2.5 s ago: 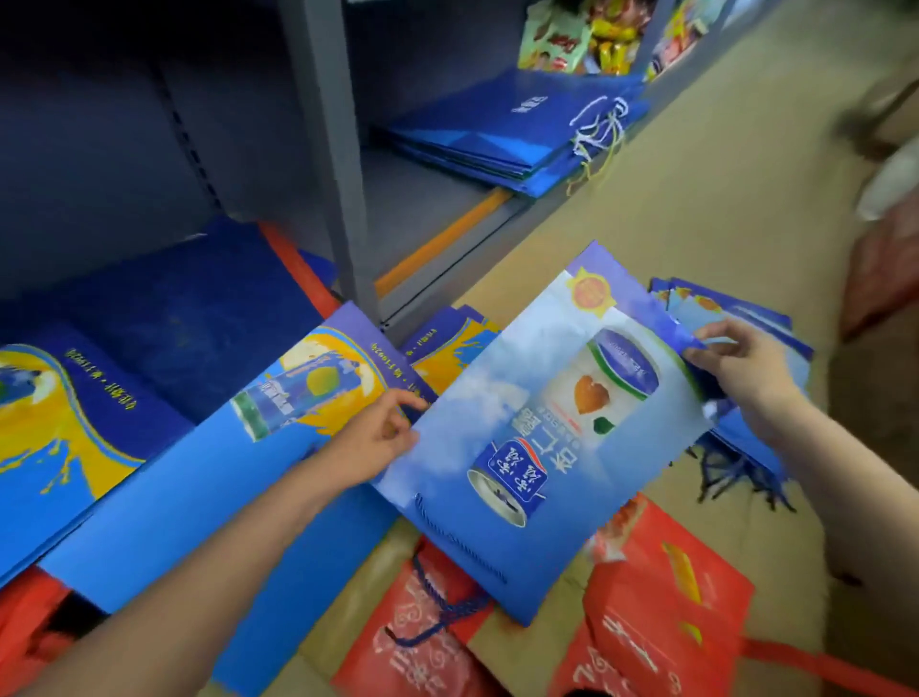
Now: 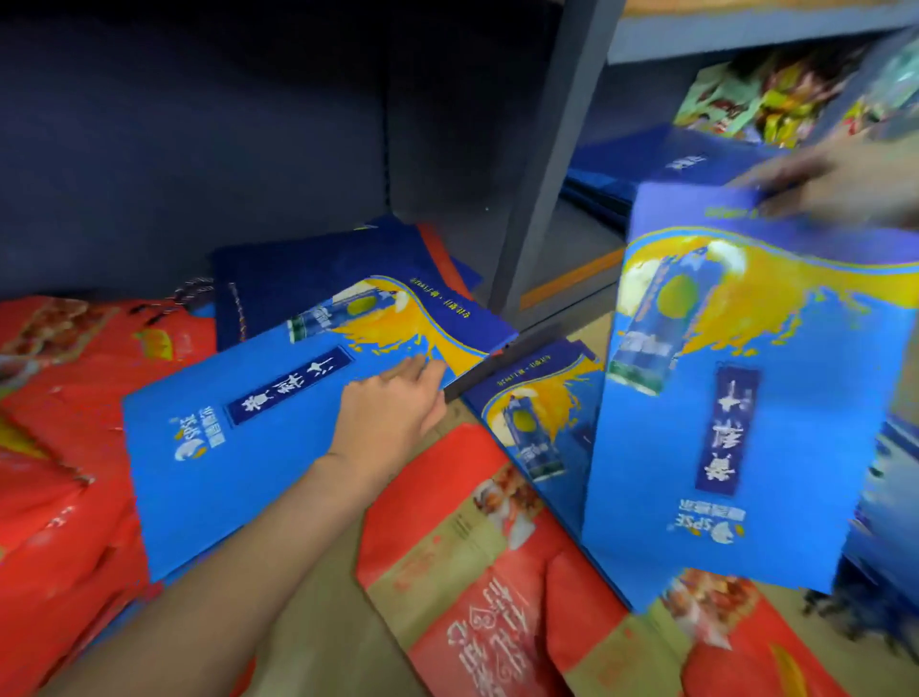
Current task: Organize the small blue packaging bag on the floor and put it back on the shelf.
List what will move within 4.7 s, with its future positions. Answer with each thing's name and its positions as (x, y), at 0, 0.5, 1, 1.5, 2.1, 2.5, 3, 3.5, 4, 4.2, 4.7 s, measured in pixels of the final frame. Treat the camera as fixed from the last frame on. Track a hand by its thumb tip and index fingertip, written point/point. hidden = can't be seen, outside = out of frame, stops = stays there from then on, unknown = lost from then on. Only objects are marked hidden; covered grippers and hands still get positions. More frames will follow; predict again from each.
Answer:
blue pear juice bag: (740, 395) (633, 476) (685, 449) (665, 472) (665, 472) (665, 472) (665, 472) (665, 472) hidden hidden hidden
stack of blue pear juice bags: (294, 391) (435, 436) (410, 476) (485, 433) (697, 364) (819, 348) (859, 353) (812, 359) (725, 421) (693, 458) (47, 648)
left hand: (432, 389)/(424, 388) (528, 478)/(530, 475) (415, 435)/(393, 351) (418, 386)/(431, 351) (517, 336)/(541, 303) (507, 348)/(529, 312) (530, 370)/(538, 330) (601, 330)/(579, 263) (548, 447)/(552, 428) (563, 506)/(546, 480) (338, 445)/(350, 395)
right hand: (737, 219)/(687, 211) (668, 546)/(707, 514) (817, 489)/(793, 430) (585, 465)/(572, 451) (738, 361)/(806, 297) (680, 321)/(684, 315) (892, 330)/outside outside (697, 368)/(705, 322) (649, 516)/(642, 484) (478, 405)/(490, 356)

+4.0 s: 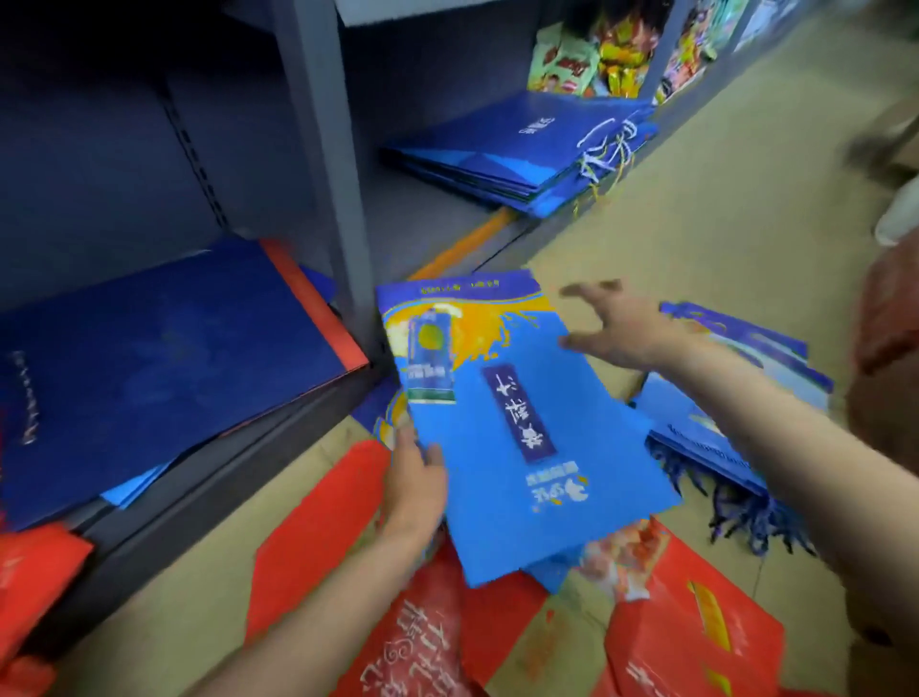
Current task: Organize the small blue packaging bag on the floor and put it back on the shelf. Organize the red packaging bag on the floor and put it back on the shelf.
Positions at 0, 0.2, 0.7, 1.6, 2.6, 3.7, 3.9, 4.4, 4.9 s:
stack of blue pear juice bags: (510, 410) (513, 449) hidden hidden hidden hidden hidden hidden hidden
left hand: (429, 451)/(432, 430) (454, 510)/(441, 483) (176, 517)/(181, 456) outside outside outside outside outside outside
right hand: (553, 335)/(555, 286) (548, 492)/(541, 459) (340, 427)/(347, 370) (107, 489)/(73, 436) (28, 370)/outside outside outside outside outside

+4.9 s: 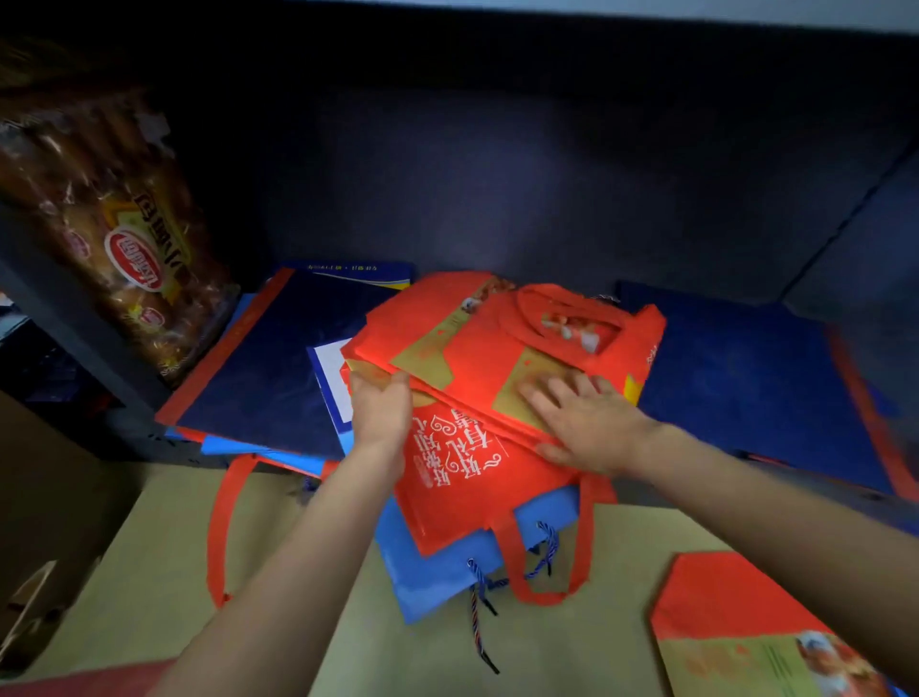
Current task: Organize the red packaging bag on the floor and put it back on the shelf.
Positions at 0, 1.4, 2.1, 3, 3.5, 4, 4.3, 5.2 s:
thick stack of red tote bags: (517, 359) (455, 435) (473, 400) (724, 452) outside outside outside outside
left hand: (411, 369)/(390, 360) (349, 429)/(329, 369) (342, 383)/(318, 373) (619, 449)/(596, 380) outside/(807, 676) (784, 649)/(758, 615) (786, 639)/(767, 610) (886, 625)/(917, 626)
right hand: (538, 445)/(520, 379) (589, 424)/(621, 384) (613, 334)/(622, 305) (848, 489)/(834, 480) outside outside outside outside

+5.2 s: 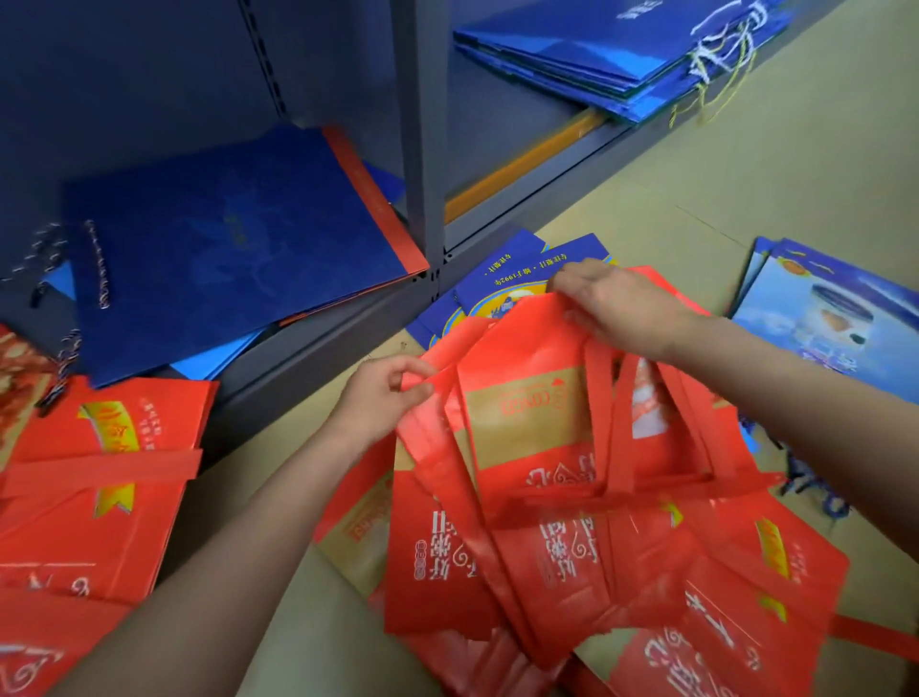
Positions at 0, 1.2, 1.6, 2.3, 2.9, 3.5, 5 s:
thick stack of red tote bags: (574, 467) (532, 527) (502, 443) (482, 204) (453, 336) (445, 345) (476, 331)
left hand: (432, 391)/(440, 379) (439, 451)/(413, 445) (397, 404)/(376, 379) (314, 244)/(245, 189) (329, 333)/(275, 295) (330, 280)/(240, 143) (343, 266)/(333, 239)
right hand: (577, 311)/(563, 298) (505, 411)/(485, 367) (575, 353)/(632, 297) (629, 209)/(686, 113) (551, 337)/(572, 300) (534, 307)/(578, 205) (585, 238)/(593, 196)

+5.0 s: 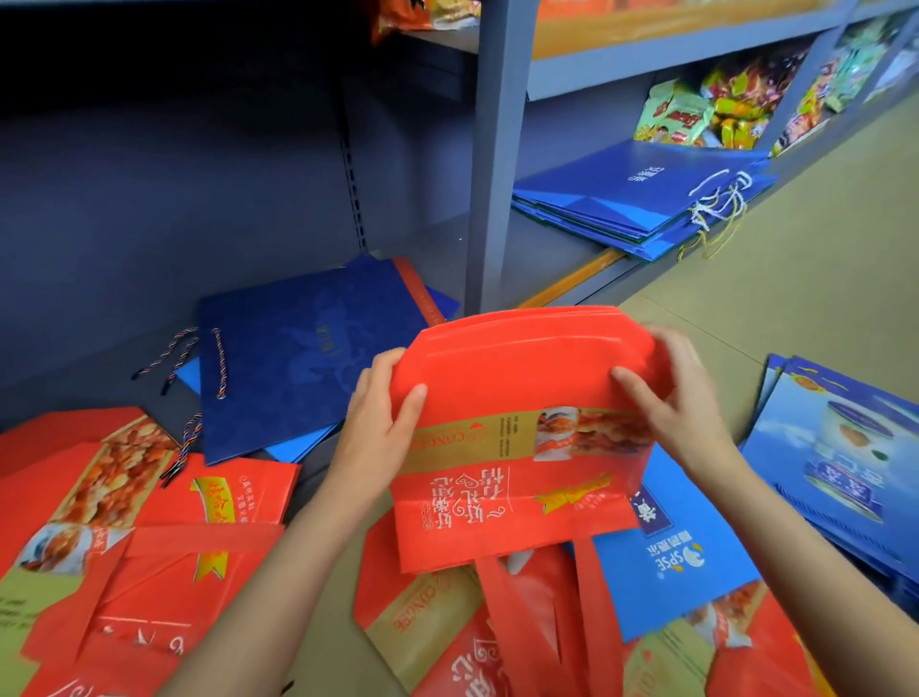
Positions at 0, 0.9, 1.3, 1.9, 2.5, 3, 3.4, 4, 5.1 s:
thick stack of red tote bags: (520, 431) (648, 393) (631, 260) (540, 262) (506, 264) stops
thin stack of red tote bags: (122, 560) (122, 560) (122, 560) (122, 560) (122, 560) (16, 633) outside (474, 444) (617, 494)
left hand: (429, 380)/(420, 358) (536, 385)/(532, 373) (538, 274)/(513, 272) (556, 328)/(549, 280) (526, 371)/(543, 338) (273, 633)/(227, 501) (75, 641)/(67, 565) (363, 525)/(373, 463) (538, 473)/(521, 452)
right hand: (614, 366)/(619, 334) (754, 495)/(741, 447) (745, 286)/(761, 273) (612, 265)/(635, 238) (614, 303)/(615, 281) (355, 481)/(369, 452) (170, 557)/(198, 502) (638, 429)/(634, 375) (770, 540)/(766, 508)

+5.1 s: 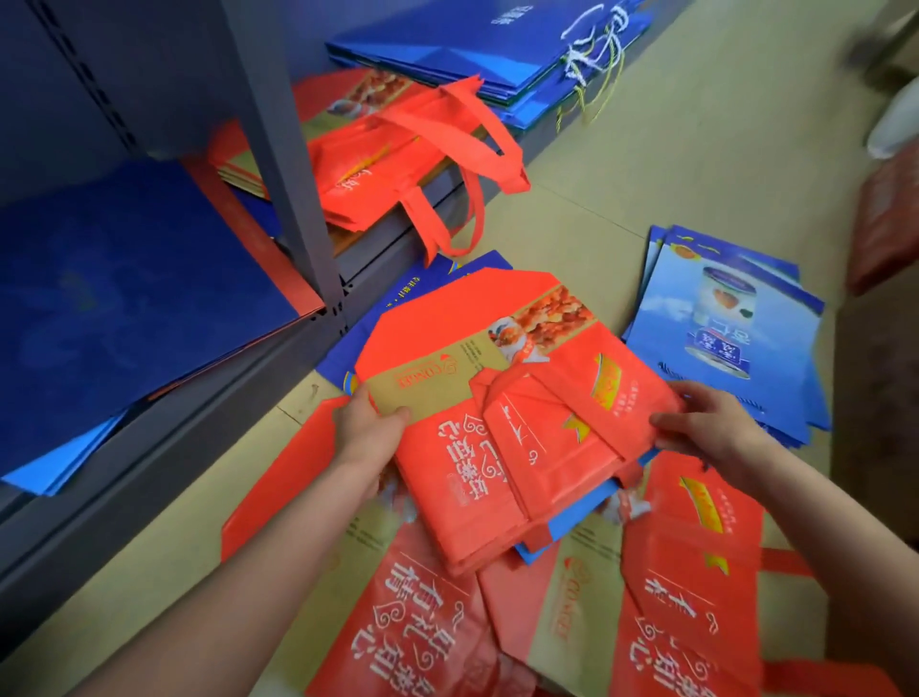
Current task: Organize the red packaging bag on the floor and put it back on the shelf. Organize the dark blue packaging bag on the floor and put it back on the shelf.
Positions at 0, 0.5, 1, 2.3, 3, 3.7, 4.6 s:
thin stack of red tote bags: (510, 410) (608, 162) (629, 156) (348, 109) stops
left hand: (416, 411)/(400, 388) (459, 213)/(414, 122) (497, 102)/(462, 71) (390, 327)/(414, 281) outside outside outside
right hand: (657, 425)/(653, 394) (792, 233)/(818, 178) (788, 105)/(801, 63) (520, 261)/(513, 246) (111, 423)/(86, 350) outside (71, 442)/outside

